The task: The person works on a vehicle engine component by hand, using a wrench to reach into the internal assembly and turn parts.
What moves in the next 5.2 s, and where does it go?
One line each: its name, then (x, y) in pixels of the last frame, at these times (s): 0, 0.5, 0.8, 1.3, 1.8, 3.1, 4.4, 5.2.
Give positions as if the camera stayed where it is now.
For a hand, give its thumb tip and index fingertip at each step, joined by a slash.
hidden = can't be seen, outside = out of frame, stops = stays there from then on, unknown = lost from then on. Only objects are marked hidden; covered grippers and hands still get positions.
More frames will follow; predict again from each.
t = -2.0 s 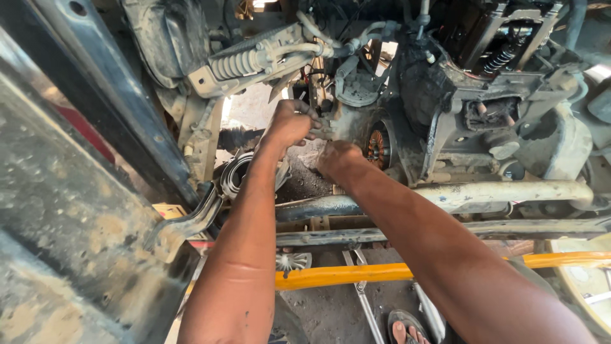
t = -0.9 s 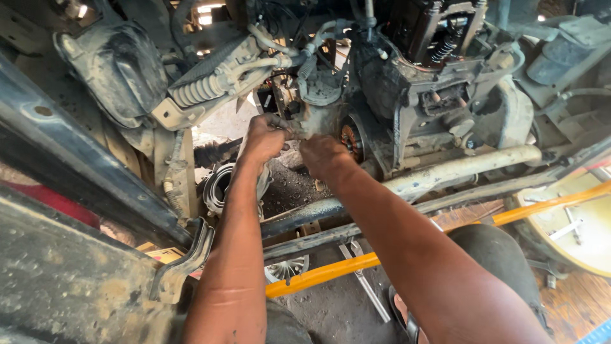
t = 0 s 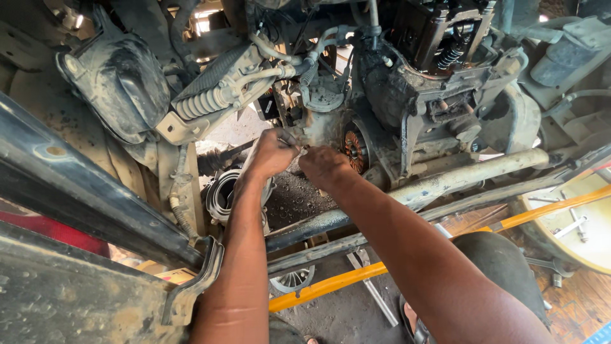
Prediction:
long silver wrench: (250, 161) (253, 160) (254, 159) (255, 158) (254, 156) (240, 152) (243, 153) (245, 154)
left hand: (297, 150)/(295, 146) (295, 157)/(300, 151) (293, 158)/(299, 149) (293, 157)/(298, 150) (290, 161)/(298, 149) (279, 142)/(280, 138) (281, 146)/(284, 139) (283, 147)/(286, 141)
right hand: (314, 170)/(314, 165) (322, 175)/(321, 167) (317, 169)/(318, 164) (316, 168)/(318, 161) (313, 165)/(317, 160) (330, 173)/(325, 162) (326, 163)/(319, 155) (330, 171)/(324, 157)

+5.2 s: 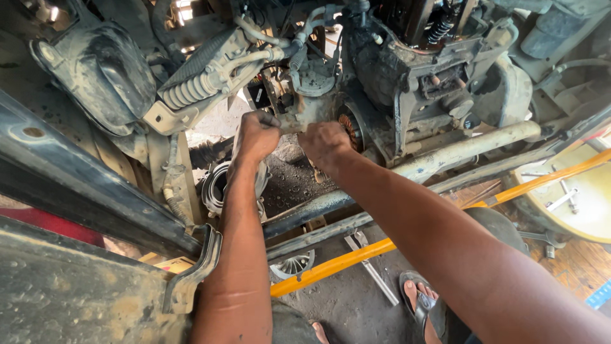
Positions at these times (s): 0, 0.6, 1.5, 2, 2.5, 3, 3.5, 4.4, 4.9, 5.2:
left hand: (276, 132)/(278, 126) (280, 133)/(279, 128) (279, 139)/(282, 130) (290, 132)/(283, 129) (284, 134)/(285, 129) stops
right hand: (325, 155)/(318, 141) (321, 158)/(322, 144) (308, 155)/(318, 154) (321, 154)/(322, 150) (305, 146)/(307, 141) (315, 146)/(317, 144) (314, 147)/(317, 147) (318, 153)/(323, 148) (305, 139)/(312, 136) (323, 151)/(311, 132)

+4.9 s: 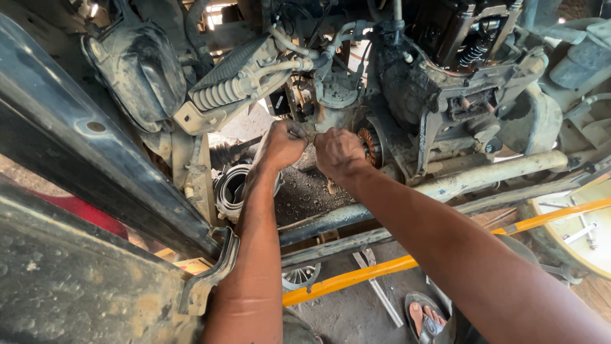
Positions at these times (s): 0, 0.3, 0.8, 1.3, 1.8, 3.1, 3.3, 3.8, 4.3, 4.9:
right hand: (326, 150)/(333, 147) (344, 164)/(334, 143) (339, 161)/(344, 154) (339, 152)/(343, 148) (337, 151)/(342, 146) (333, 168)/(340, 170) (334, 169)/(343, 157) (333, 152)/(340, 149) (341, 161)/(336, 148) (341, 158)/(343, 159)

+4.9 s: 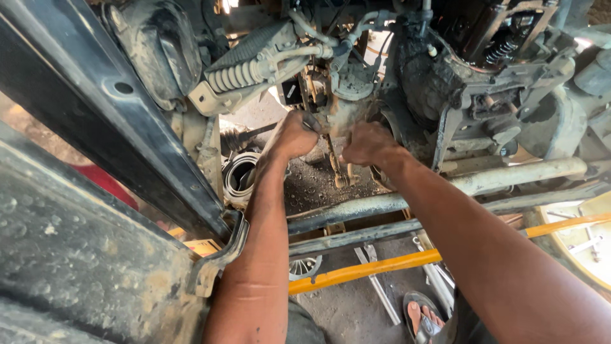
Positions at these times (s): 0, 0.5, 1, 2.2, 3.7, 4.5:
right hand: (351, 153)/(352, 155) (345, 151)/(349, 146) (347, 147)/(348, 150) (354, 153)/(348, 138) (346, 159)/(352, 155) (346, 158)/(350, 146)

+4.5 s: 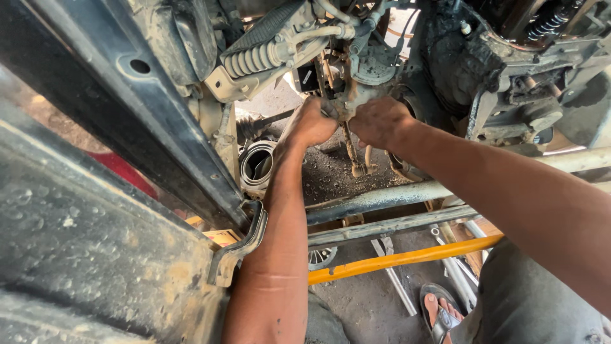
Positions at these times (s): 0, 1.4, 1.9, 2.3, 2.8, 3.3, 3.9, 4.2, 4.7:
right hand: (366, 144)/(372, 131) (369, 152)/(361, 135) (358, 133)/(364, 129) (379, 141)/(372, 124) (379, 132)/(383, 127) (369, 142)/(378, 151) (369, 156)/(372, 147) (365, 153)/(378, 150) (371, 150)/(380, 149)

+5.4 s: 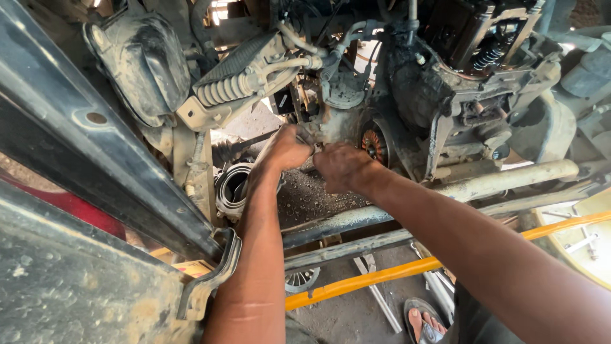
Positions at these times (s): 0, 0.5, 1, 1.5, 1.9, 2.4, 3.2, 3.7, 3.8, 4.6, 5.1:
right hand: (331, 179)/(333, 166) (343, 161)/(343, 152) (337, 156)/(338, 150) (341, 148)/(345, 145) (336, 147)/(342, 144) (336, 155)/(340, 157) (330, 136)/(334, 136) (330, 137)/(339, 141) (336, 137)/(344, 132) (329, 143)/(336, 146) (332, 137)/(338, 141)

